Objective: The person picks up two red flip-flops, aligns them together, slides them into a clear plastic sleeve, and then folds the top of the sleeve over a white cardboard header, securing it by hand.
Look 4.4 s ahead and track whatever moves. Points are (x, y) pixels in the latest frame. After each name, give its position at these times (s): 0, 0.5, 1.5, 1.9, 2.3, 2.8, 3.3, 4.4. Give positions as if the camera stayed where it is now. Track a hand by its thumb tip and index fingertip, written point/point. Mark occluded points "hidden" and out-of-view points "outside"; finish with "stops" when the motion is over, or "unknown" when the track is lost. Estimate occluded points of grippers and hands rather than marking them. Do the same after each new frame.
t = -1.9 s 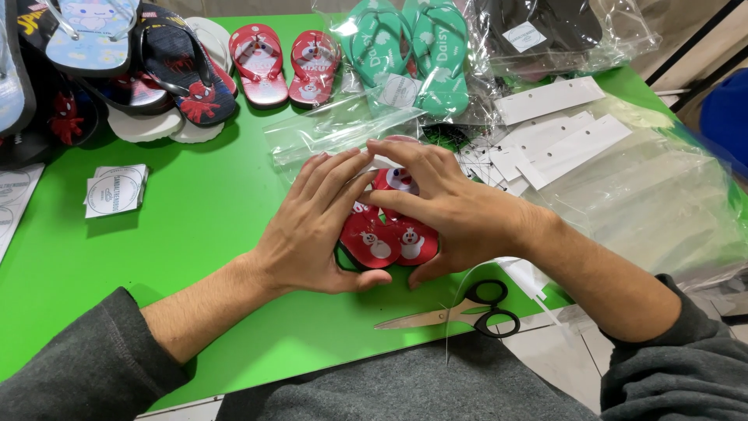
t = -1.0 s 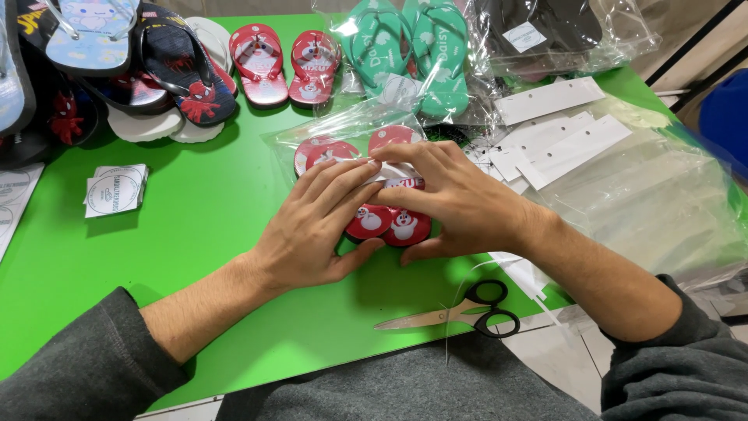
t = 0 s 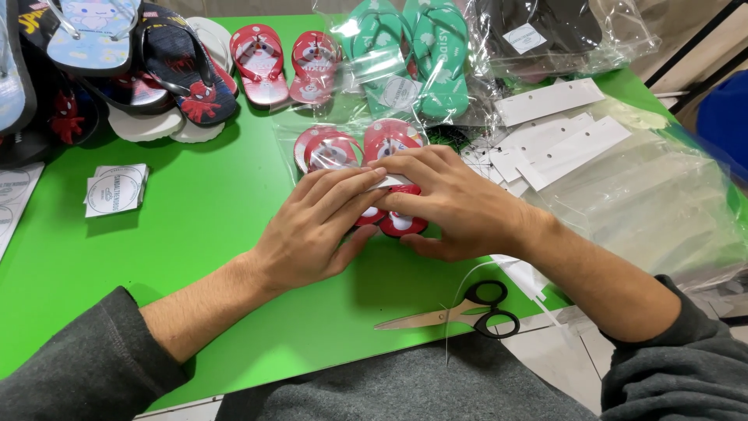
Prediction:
red snowman flip-flop: (337, 166) (335, 158) (335, 161) (334, 162) (333, 160) (330, 157) stops
red snowman flip-flop: (396, 171) (393, 152) (391, 151) (391, 154) (390, 151) (386, 147) stops
left hand: (374, 225)/(384, 186) (367, 222)/(387, 199) (356, 221)/(388, 193) (359, 224)/(388, 194) (350, 224)/(390, 193) (353, 229)/(392, 196) (366, 232)/(398, 206) (364, 231)/(399, 202)
right hand: (401, 238)/(375, 203) (392, 220)/(370, 209) (386, 224)/(383, 209) (393, 249)/(395, 245) (386, 244)/(370, 241) (376, 242)/(367, 237) (387, 241)/(385, 239) (383, 248)/(386, 236)

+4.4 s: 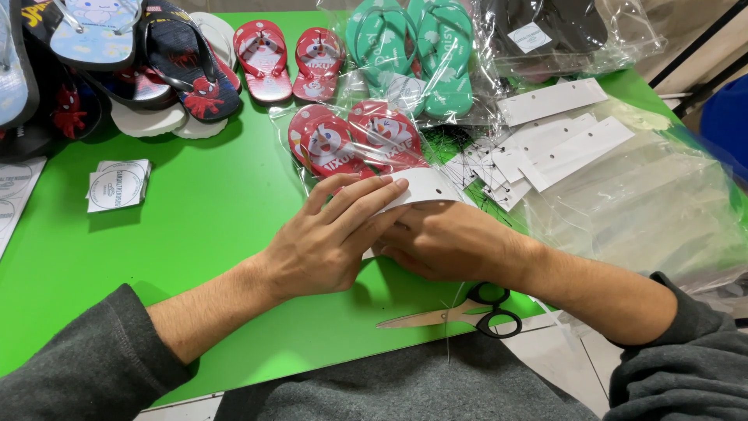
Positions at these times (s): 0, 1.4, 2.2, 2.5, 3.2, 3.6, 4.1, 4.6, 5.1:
clear plastic sleeve with white header: (360, 160) (361, 161) (359, 163) (359, 163) (358, 164) (357, 164) (358, 174) stops
left hand: (367, 229)/(404, 201) (365, 229)/(403, 202) (365, 231)/(407, 208) (363, 231)/(407, 208) (352, 230)/(393, 207) (347, 228)/(389, 205) (340, 262)/(364, 247) (327, 237)/(345, 218) (152, 199)/(127, 181)
right hand: (386, 246)/(389, 235) (392, 251)/(396, 249) (437, 139)/(421, 120) (452, 123)/(430, 119) (433, 150)/(433, 145) (435, 148)/(438, 146) stops

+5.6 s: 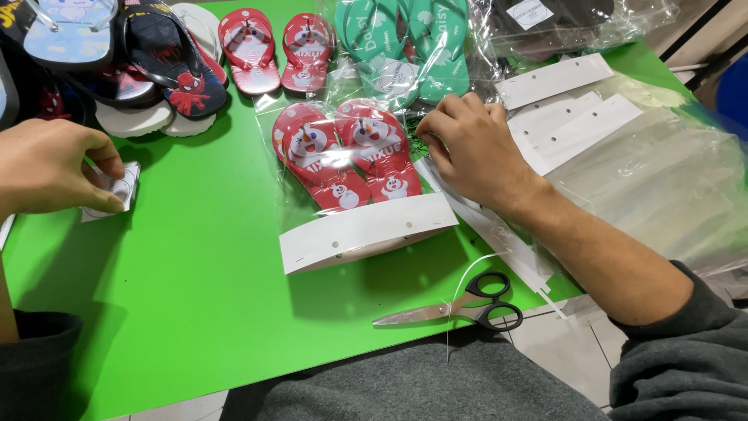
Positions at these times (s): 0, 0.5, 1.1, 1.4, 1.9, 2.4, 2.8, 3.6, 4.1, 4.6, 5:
white paper label with round logo: (112, 191) (115, 187) (112, 184) (106, 177) (327, 163) (368, 225) (366, 225) (366, 222) (364, 261) (356, 228) (359, 199)
left hand: (121, 211)/(114, 187) (120, 215)/(116, 183) (98, 182)/(116, 175) (96, 159)/(114, 149) (297, 185)/(277, 162) (358, 233)/(344, 225) (361, 237)/(346, 230) (328, 235)/(327, 216) (322, 208)/(310, 208) (330, 210)/(317, 211) (340, 207)/(319, 212)
right hand: (428, 139)/(422, 137) (425, 145)/(420, 142) (425, 146)/(420, 143) (421, 148)/(418, 142) (384, 210)/(379, 177) (385, 226)/(386, 219) (382, 225)/(386, 218) (391, 222)/(390, 220) (381, 260)/(399, 259) (366, 225)/(388, 231) (368, 210)/(364, 206)

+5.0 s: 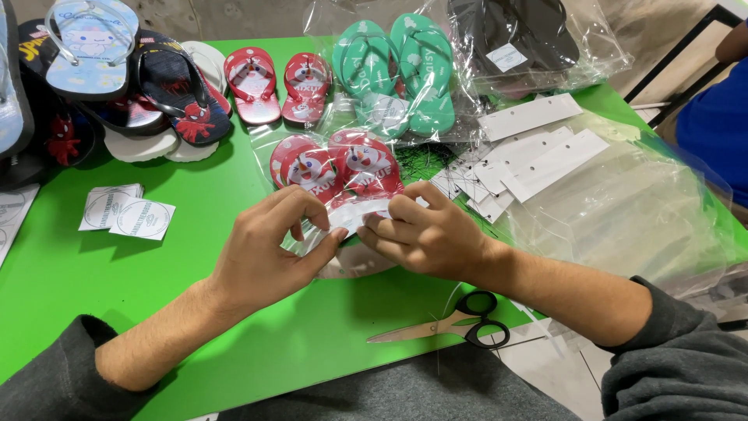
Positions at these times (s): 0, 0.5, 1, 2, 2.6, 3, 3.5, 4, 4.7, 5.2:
red snowman flip-flop: (310, 178) (310, 178) (309, 178) (309, 182) (300, 185) (297, 186) (312, 169) (310, 158) (305, 163) (315, 172)
red snowman flip-flop: (368, 172) (368, 172) (368, 170) (367, 176) (363, 174) (362, 175) (389, 169) (379, 155) (375, 161) (376, 164)
clear plastic sleeve with white header: (341, 187) (339, 188) (341, 189) (341, 191) (334, 189) (328, 196) (341, 192) (342, 175) (339, 165) (345, 166)
white paper label with round logo: (356, 220) (353, 218) (347, 216) (335, 214) (323, 210) (320, 209) (314, 185) (324, 179) (335, 172) (333, 185)
left hand: (338, 228)/(318, 233) (334, 227)/(318, 232) (330, 264)/(333, 255) (310, 252)/(311, 249) (289, 256)/(247, 251) (279, 202)/(219, 264) (242, 209)/(332, 214) (291, 227)/(286, 234) (286, 199)/(244, 209) (291, 218)/(309, 189)
right hand: (363, 231)/(360, 228) (369, 222)/(379, 230) (378, 222)/(391, 215) (396, 234)/(379, 226) (388, 215)/(389, 210) (393, 212)/(392, 211) (425, 204)/(435, 203) (406, 181)/(409, 184) (400, 197)/(398, 162) (404, 180)/(403, 170)

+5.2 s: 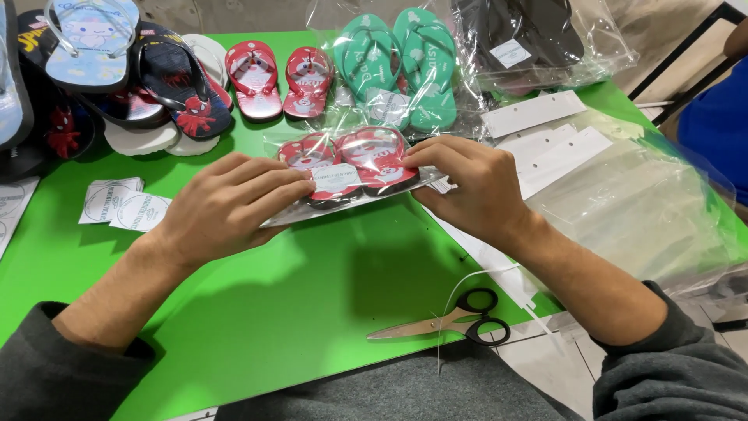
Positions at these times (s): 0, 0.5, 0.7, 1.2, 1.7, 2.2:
red snowman flip-flop: (318, 165) (308, 145) (309, 143) (318, 155) (312, 152) (370, 71)
red snowman flip-flop: (379, 158) (384, 139) (383, 138) (390, 121) (379, 111) (442, 29)
clear plastic sleeve with white header: (347, 160) (346, 137) (347, 134) (349, 126) (338, 117) (395, 47)
white paper label with round logo: (335, 179) (332, 165) (335, 166) (361, 176) (363, 179) (418, 96)
left hand: (293, 212)/(311, 182) (288, 187)/(308, 176) (283, 183)/(310, 175) (334, 229)/(353, 209) (347, 230)/(356, 213) (335, 204)/(358, 192)
right hand: (407, 175)/(407, 165) (401, 175)/(433, 136) (418, 183)/(434, 131) (412, 184)/(435, 100) (405, 167)/(394, 169) (465, 95)/(479, 98)

